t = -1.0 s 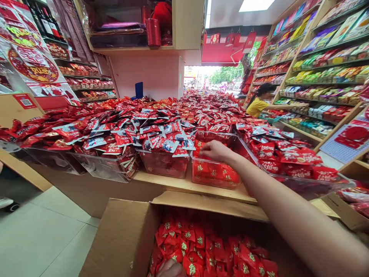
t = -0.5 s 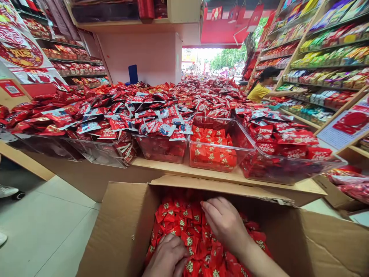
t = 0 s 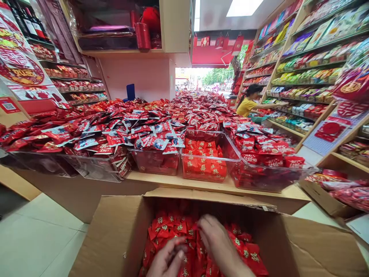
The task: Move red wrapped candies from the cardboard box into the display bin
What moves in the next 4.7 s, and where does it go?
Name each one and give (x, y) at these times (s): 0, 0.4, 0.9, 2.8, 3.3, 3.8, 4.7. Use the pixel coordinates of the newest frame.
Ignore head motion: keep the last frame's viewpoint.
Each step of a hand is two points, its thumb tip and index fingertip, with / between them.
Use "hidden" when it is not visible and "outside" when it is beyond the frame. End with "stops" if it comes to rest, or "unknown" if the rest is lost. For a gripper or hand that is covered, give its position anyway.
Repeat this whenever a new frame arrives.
red wrapped candy with gold print: hidden (197, 243) (196, 252) hidden hidden hidden hidden
right hand: (206, 231)/(197, 234) (207, 248)/(204, 236) (205, 252)/(204, 260) (206, 149)/(207, 150) (206, 150)/(207, 151) (218, 237)/(212, 240) (206, 250)/(204, 244)

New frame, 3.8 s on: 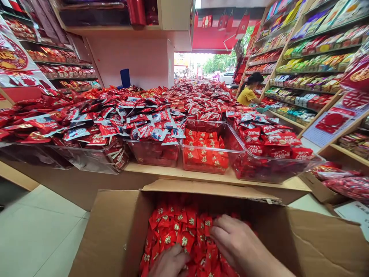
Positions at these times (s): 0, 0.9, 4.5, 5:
left hand: (183, 272)/(194, 268) (204, 243)/(201, 228) (201, 259)/(202, 249) (212, 247)/(206, 237)
right hand: (219, 228)/(213, 231) (207, 240)/(205, 234) (220, 240)/(215, 242) (216, 239)/(215, 237)

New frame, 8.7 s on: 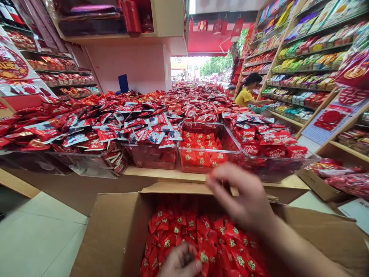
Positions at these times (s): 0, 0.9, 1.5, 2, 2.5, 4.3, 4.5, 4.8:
red wrapped candy with gold print: hidden (209, 242) (205, 238) (203, 246) (199, 233) hidden hidden hidden
right hand: (212, 176)/(210, 179) (217, 236)/(215, 236) (216, 235)/(215, 234) unknown

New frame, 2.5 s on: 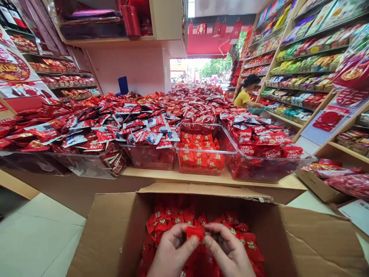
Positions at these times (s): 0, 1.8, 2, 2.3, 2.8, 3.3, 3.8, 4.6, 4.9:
right hand: (204, 241)/(202, 233) (199, 139)/(200, 139) (199, 141)/(200, 140) (201, 124)/(202, 125) (206, 229)/(198, 228) (208, 231)/(206, 236) (206, 242)/(205, 237) (207, 244)/(203, 240) (211, 241)/(208, 245)

